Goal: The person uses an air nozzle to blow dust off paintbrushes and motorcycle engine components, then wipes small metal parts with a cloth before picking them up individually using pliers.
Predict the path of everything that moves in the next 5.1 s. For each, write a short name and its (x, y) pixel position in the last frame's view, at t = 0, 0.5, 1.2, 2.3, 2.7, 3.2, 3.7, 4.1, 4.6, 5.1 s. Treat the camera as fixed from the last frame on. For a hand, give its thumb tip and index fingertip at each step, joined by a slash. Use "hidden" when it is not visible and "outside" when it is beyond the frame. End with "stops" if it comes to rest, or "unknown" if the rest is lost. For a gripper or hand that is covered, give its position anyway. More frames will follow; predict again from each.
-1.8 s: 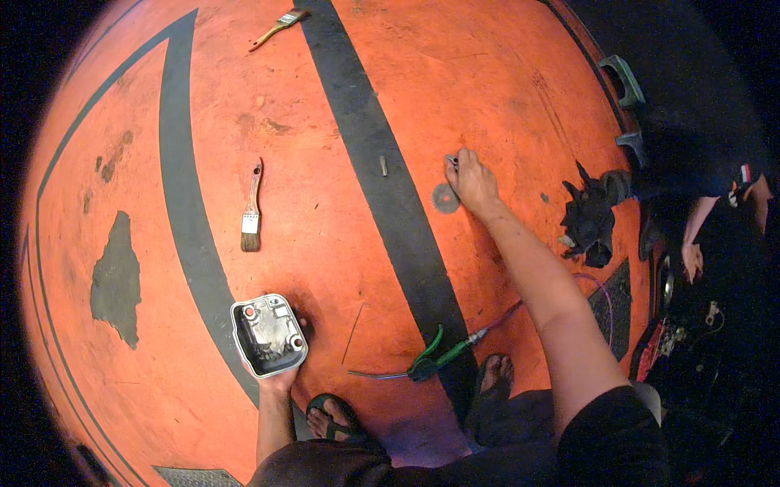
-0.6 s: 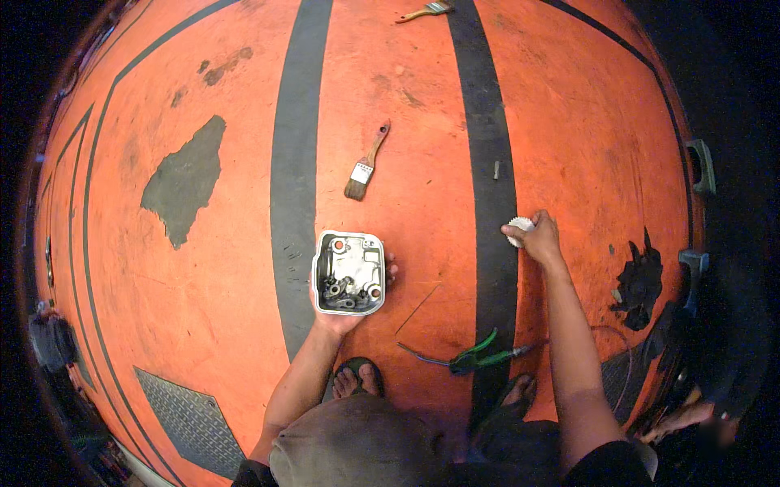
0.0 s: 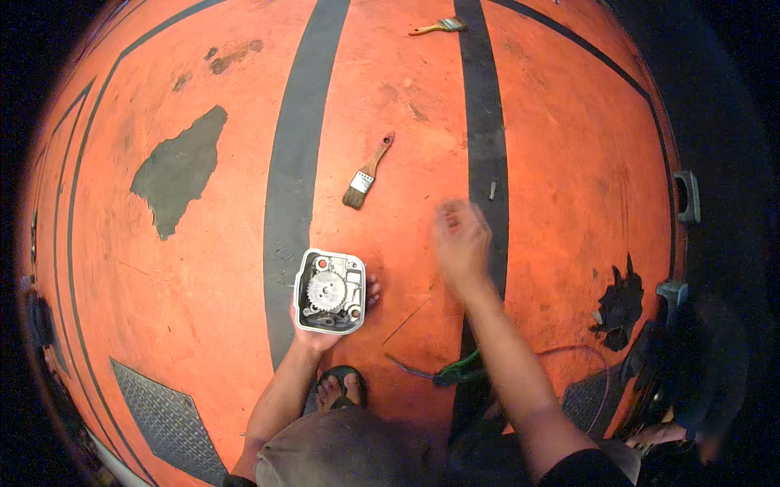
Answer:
silver metal engine cover: (331, 291) (321, 287) (240, 255) (248, 254) stops
silver sprocket gear: (325, 290) (316, 285) (239, 248) (252, 247) stops
short metal pin: (492, 190) (336, 278) hidden hidden hidden hidden hidden hidden hidden hidden
narrow wooden paintbrush: (367, 174) (367, 174) (367, 174) (366, 176) (417, 244) (432, 249) (452, 257) (450, 255) (446, 254) (443, 253)
green air blow gun with hose: (453, 371) (453, 371) (453, 371) (467, 364) (551, 303) (551, 292) (489, 304) (488, 310) (481, 308) (480, 309)
left hand: (305, 273)/(357, 265) (287, 277)/(323, 260) (222, 260)/(236, 246) (353, 173)/(369, 163) (412, 252)/(397, 246) (430, 260)/(422, 229) (454, 270)/(451, 237) (454, 266)/(440, 234) (450, 265)/(434, 227) (448, 265)/(431, 226)
right hand: (439, 214)/(450, 207) (343, 276)/(351, 264) (465, 184)/(462, 167) (471, 379)/(473, 348) (533, 315)/(540, 312) (534, 303)/(543, 308) (474, 316)/(481, 331) (471, 319)/(476, 330) stops

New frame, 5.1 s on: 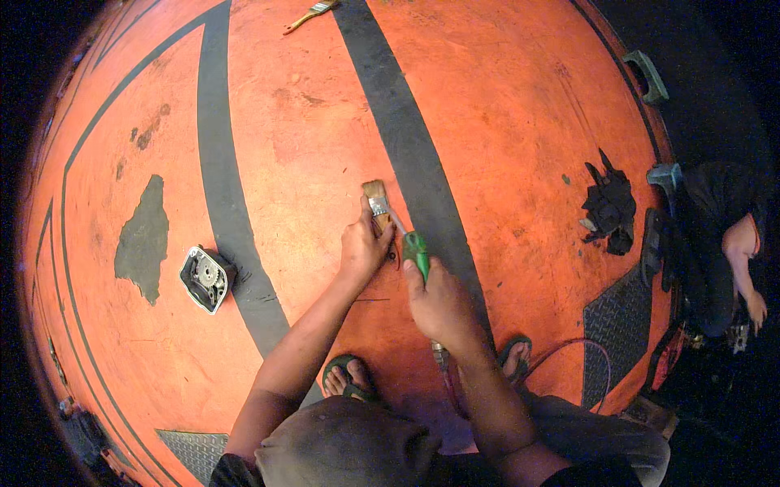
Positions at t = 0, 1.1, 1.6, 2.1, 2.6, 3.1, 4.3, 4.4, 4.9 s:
green air blow gun with hose: (416, 251) (421, 265) (423, 264) (427, 259) (422, 244) (419, 236) (415, 243) (419, 241) (456, 221)
left hand: (391, 223)/(361, 195) (393, 217)/(365, 193) (391, 219)/(360, 196) (392, 219)/(360, 191) (389, 222)/(360, 193) (391, 221)/(358, 191) (385, 221)/(346, 191) (383, 221)/(347, 191) (375, 225)/(349, 197)
right hand: (410, 260)/(425, 271) (410, 283)/(427, 291) (414, 281)/(432, 289) (417, 275)/(433, 284) (411, 259)/(427, 268) (412, 250)/(430, 260) (408, 255)/(423, 265) (408, 255)/(423, 266) (442, 230)/(440, 246)

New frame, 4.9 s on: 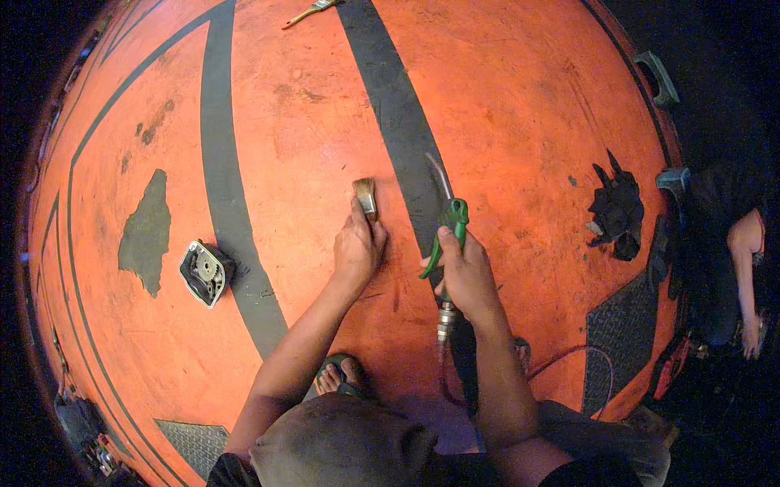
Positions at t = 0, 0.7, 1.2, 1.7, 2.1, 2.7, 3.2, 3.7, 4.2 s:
narrow wooden paintbrush: (369, 212) (348, 206) (351, 206) (352, 205) (352, 206) (351, 209) (344, 206) (344, 205) (307, 189)
green air blow gun with hose: (455, 222) (379, 256) (378, 239) (367, 240) (371, 248) (390, 243) (389, 256) (404, 269) (471, 170)
left hand: (378, 222)/(352, 194) (348, 213)/(323, 185) (349, 217)/(329, 189) (353, 213)/(325, 185) (354, 214)/(318, 186) (357, 213)/(313, 183) (334, 202)/(334, 180) (334, 202)/(336, 179) (295, 186)/(290, 161)
right hand: (443, 230)/(441, 246) (376, 271)/(390, 285) (367, 256)/(384, 271) (363, 250)/(380, 262) (365, 257)/(384, 269) (386, 255)/(397, 274) (391, 273)/(416, 280) (405, 287)/(433, 286) (470, 162)/(446, 162)

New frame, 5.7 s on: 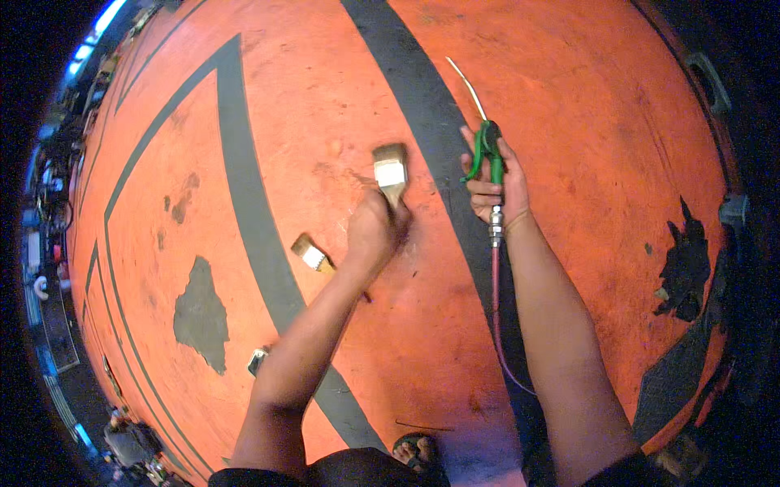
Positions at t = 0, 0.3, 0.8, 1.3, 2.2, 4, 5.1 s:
wide wooden paintbrush: (391, 183) (373, 264) (391, 273) (388, 283) (388, 282) (391, 279) (391, 320)
green air blow gun with hose: (489, 147) (477, 248) (441, 300) (428, 284) (422, 298) (428, 299) (444, 298)
left hand: (397, 196)/(378, 200) (410, 248)/(391, 269) (418, 248)/(405, 266) (416, 251)/(404, 268) (414, 252)/(408, 273) (416, 249)/(404, 270) (404, 290)/(380, 290)
right hand: (504, 139)/(464, 129) (464, 258)/(456, 282) (427, 314)/(443, 338) (415, 298)/(440, 318) (414, 309)/(434, 338) (418, 312)/(438, 342) (425, 321)/(444, 339)

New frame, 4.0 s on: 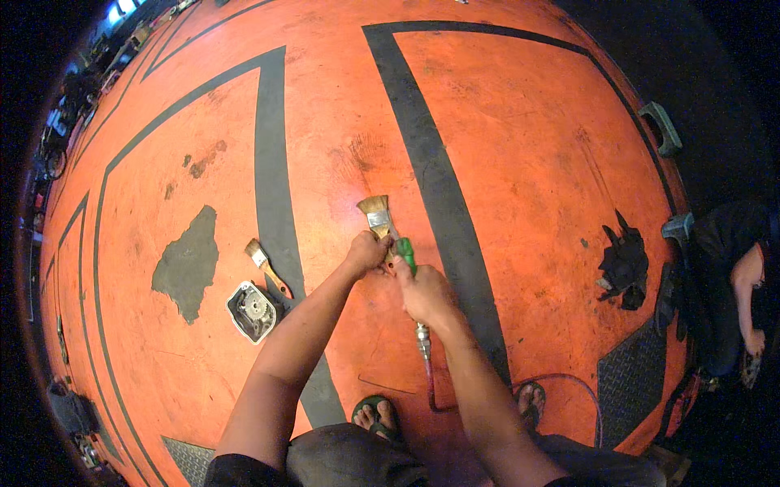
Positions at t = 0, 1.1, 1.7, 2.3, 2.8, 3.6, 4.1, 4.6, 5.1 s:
wide wooden paintbrush: (380, 226) (376, 250) (374, 253) (373, 254) (372, 253) (373, 254) (370, 254) (366, 254) (360, 254)
green air blow gun with hose: (405, 252) (417, 246) (391, 287) (408, 286) (425, 287) (407, 306) (408, 296) (402, 278) (392, 275)
left hand: (396, 232)/(383, 253) (383, 263)/(362, 263) (388, 272)/(372, 275) (389, 269)/(369, 279) (387, 268)/(368, 277) (386, 270)/(371, 275) (388, 272)/(359, 260) (384, 271)/(351, 238) (377, 267)/(342, 232)
right hand: (396, 258)/(408, 295) (402, 258)/(414, 289) (388, 293)/(407, 321) (405, 291)/(415, 320) (428, 280)/(417, 309) (398, 317)/(414, 342) (405, 303)/(420, 330) (395, 285)/(412, 316) (386, 285)/(405, 314)

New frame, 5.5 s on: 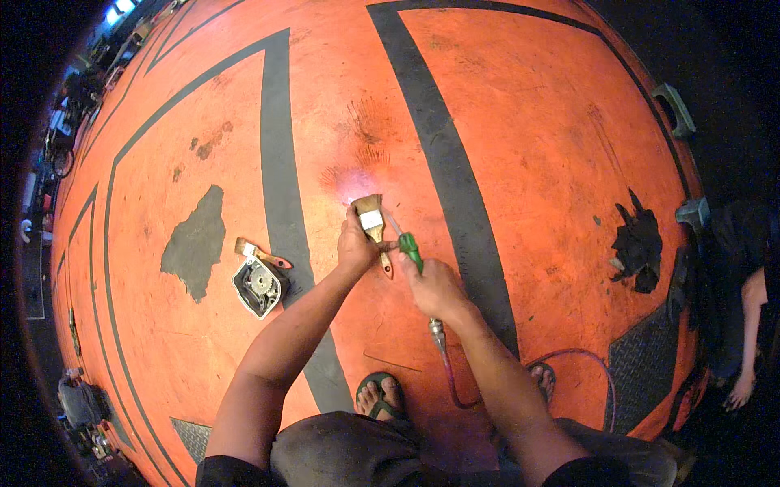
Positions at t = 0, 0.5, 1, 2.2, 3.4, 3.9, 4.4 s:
wide wooden paintbrush: (374, 228) (372, 226) (372, 226) (369, 236) (346, 242) stops
green air blow gun with hose: (409, 247) (395, 250) (393, 252) (398, 258) (388, 253) (379, 258) (379, 262)
left hand: (390, 245)/(353, 204) (391, 242)/(357, 205) (388, 240)/(358, 206) (382, 256)/(349, 215) (334, 232)/(362, 236) (335, 232)/(362, 238) (333, 231)/(357, 246)
right hand: (397, 259)/(416, 291) (389, 262)/(408, 288) (387, 259)/(409, 287) (395, 267)/(414, 292) (373, 268)/(391, 303) (371, 266)/(386, 300) (376, 270)/(393, 297)

